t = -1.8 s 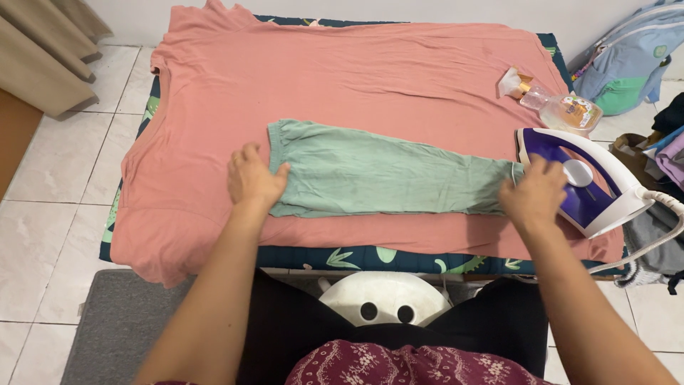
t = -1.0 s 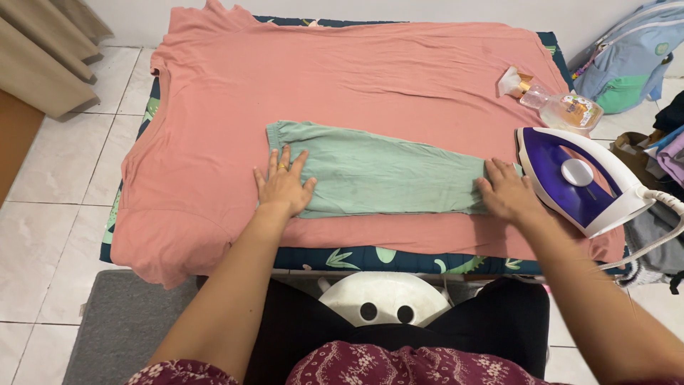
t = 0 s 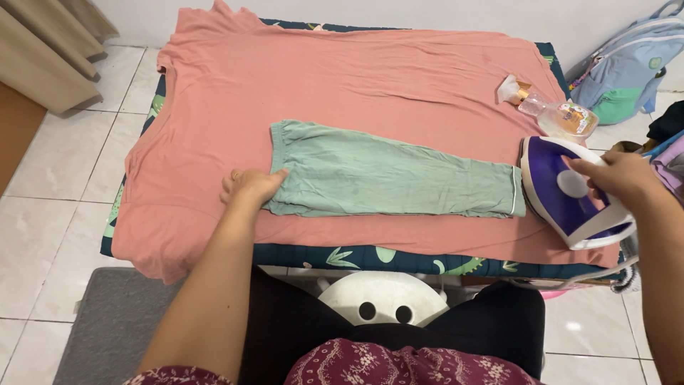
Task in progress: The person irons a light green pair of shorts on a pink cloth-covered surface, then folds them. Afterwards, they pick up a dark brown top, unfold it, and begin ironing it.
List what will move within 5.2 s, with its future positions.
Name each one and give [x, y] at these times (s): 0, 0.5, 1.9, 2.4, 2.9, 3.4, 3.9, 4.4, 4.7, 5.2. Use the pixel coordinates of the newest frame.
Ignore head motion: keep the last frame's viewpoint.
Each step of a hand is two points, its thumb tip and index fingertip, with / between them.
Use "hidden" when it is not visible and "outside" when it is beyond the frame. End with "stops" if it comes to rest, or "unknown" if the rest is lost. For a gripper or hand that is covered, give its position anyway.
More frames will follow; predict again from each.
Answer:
light green shorts: [391, 174] [389, 177] [376, 197] [378, 194] [388, 180] [386, 180] [370, 153] [418, 187] [425, 186] [384, 181]
purple and white iron: [575, 192] [596, 109] [334, 161] [386, 161] [474, 175] [468, 182] [385, 182] [330, 195] [350, 193] [445, 179]
left hand: [286, 172]/[261, 183] [277, 174]/[257, 182] [268, 179]/[264, 192] [268, 179]/[264, 185] [267, 176]/[260, 179] [267, 175]/[261, 179] [270, 186]/[254, 204] [259, 196]/[252, 207] stops
right hand: [572, 165]/[597, 181] [601, 74]/[620, 82] [311, 145]/[334, 133] [368, 143]/[390, 134] [461, 153]/[485, 148] [455, 166]/[473, 160] [368, 173]/[390, 160] [310, 193]/[326, 173] [327, 185]/[350, 170] [430, 158]/[455, 151]

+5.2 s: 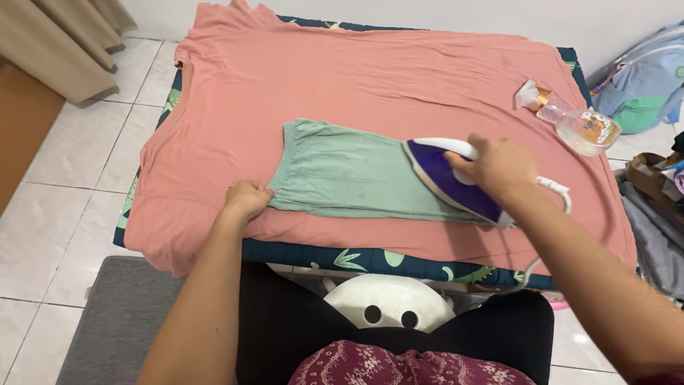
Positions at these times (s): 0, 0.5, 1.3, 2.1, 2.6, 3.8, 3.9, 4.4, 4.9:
light green shorts: [398, 180] [401, 179] [442, 183] [366, 178] [398, 179] [376, 175] [373, 175] [385, 161] [448, 189]
purple and white iron: [462, 180] [477, 182] [365, 177] [411, 172] [482, 179] [438, 192] [433, 185] [396, 201] [366, 180]
right hand: [447, 158]/[473, 151] [463, 162]/[483, 154] [348, 160]/[371, 151] [400, 145]/[421, 142] [477, 151]/[496, 149] [424, 167]/[446, 162] [416, 160]/[437, 155] [377, 192]/[399, 180] [347, 163]/[371, 156]

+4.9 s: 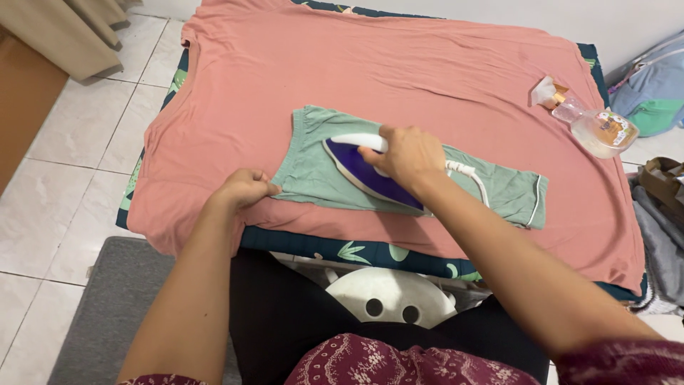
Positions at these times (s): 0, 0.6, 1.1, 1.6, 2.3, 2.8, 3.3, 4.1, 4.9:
light green shorts: [460, 184] [455, 176] [448, 186] [434, 174] [388, 170] [409, 168] [379, 155] [387, 155] [407, 170]
purple and white iron: [378, 170] [358, 181] [348, 184] [352, 196] [445, 175] [494, 176] [446, 183] [440, 198] [496, 149]
right hand: [360, 151]/[384, 146] [339, 175]/[354, 155] [327, 175]/[350, 161] [332, 192]/[352, 176] [429, 151]/[456, 148] [479, 148]/[505, 147] [428, 171]/[447, 157] [423, 186]/[445, 173] [480, 125]/[507, 118]

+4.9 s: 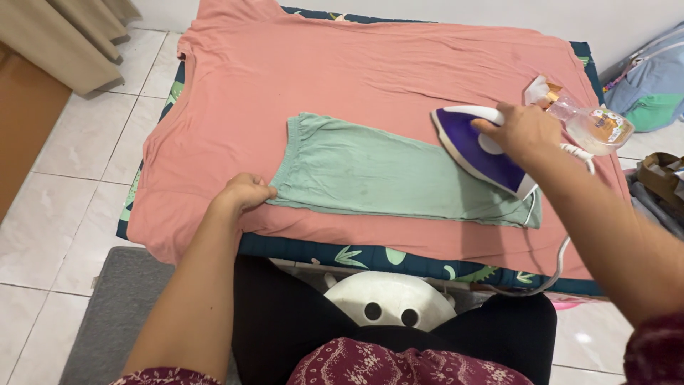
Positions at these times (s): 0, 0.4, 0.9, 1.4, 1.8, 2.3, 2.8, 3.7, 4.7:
light green shorts: [404, 173] [405, 175] [405, 174] [401, 174] [398, 169] [368, 166] [367, 167] [359, 164] [357, 167]
purple and white iron: [489, 150] [530, 143] [562, 151] [569, 149] stops
left hand: [274, 193]/[265, 194] [273, 194]/[264, 195] [273, 193]/[264, 195] [274, 191]/[266, 196] [285, 183]/[276, 192] [284, 187]/[275, 187] [284, 187]/[273, 184] [377, 180]/[397, 156] [388, 178]/[399, 147]
right hand: [475, 127]/[502, 119] [527, 129]/[538, 114] [573, 138]/[598, 109] [514, 194]/[533, 214] [502, 175]/[515, 167] [398, 178]/[419, 159] [378, 175]/[401, 151] [444, 180]/[427, 162] [447, 181]/[439, 156]

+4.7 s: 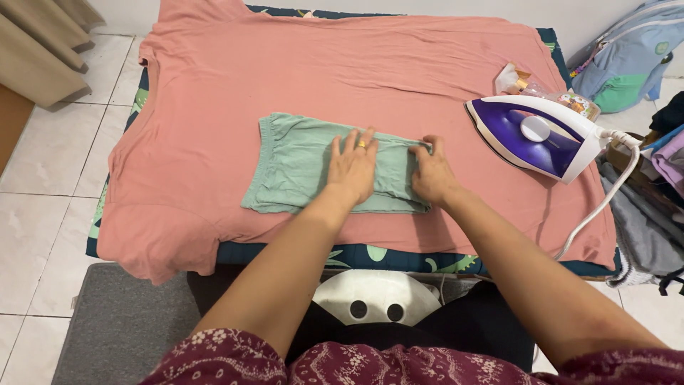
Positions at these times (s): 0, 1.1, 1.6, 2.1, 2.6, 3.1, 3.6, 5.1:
clear spray bottle: [553, 98] [553, 98] [553, 98] [530, 83] [518, 77] [516, 2] [461, 100] [445, 213]
left hand: [364, 174]/[373, 142] [385, 220]/[406, 176] [398, 225]/[405, 181] [401, 220]/[404, 183] [401, 220]/[403, 184] [402, 218]/[406, 182] [396, 211]/[405, 181] [419, 122]/[423, 140]
right hand: [423, 173]/[413, 148] [564, 92]/[562, 88] [526, 97]/[532, 109] [500, 96]/[510, 110] [517, 113]/[509, 105] [529, 10]/[524, 9] [466, 112]/[493, 69] [469, 180]/[435, 146]

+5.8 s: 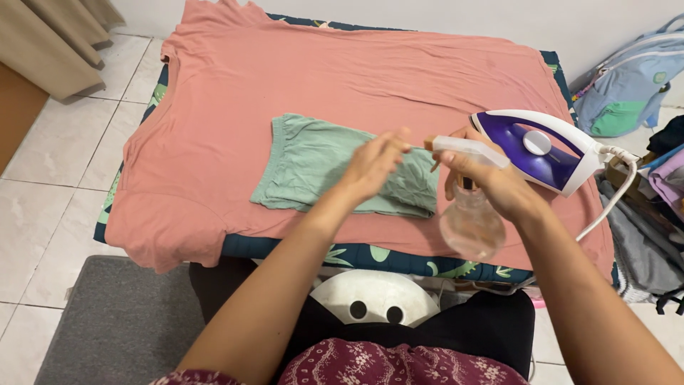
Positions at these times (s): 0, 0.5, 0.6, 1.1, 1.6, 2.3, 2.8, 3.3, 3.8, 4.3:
purple and white iron: [539, 150] [539, 150] [539, 150] [539, 150] [539, 150] [539, 150] [529, 149] [608, 136] [499, 154] [428, 178]
clear spray bottle: [471, 209] [479, 218] [474, 218] [432, 205] [500, 204] [499, 194] [500, 207] stops
left hand: [402, 135]/[403, 151] [300, 165]/[290, 167] [297, 170]/[285, 170] [289, 179]/[286, 177] [294, 183]/[282, 173] [291, 189]/[286, 171] [288, 194]/[285, 172] [290, 193]/[285, 169] [288, 185]/[276, 164] [274, 189]/[259, 199]
right hand: [445, 154]/[441, 155] [454, 167]/[442, 160] [450, 165]/[439, 158] [391, 173]/[378, 162] [473, 176]/[483, 146] [478, 166]/[492, 143] [542, 143]/[557, 126] [603, 130]/[623, 115] [520, 148]/[520, 127] [446, 168]/[440, 152]

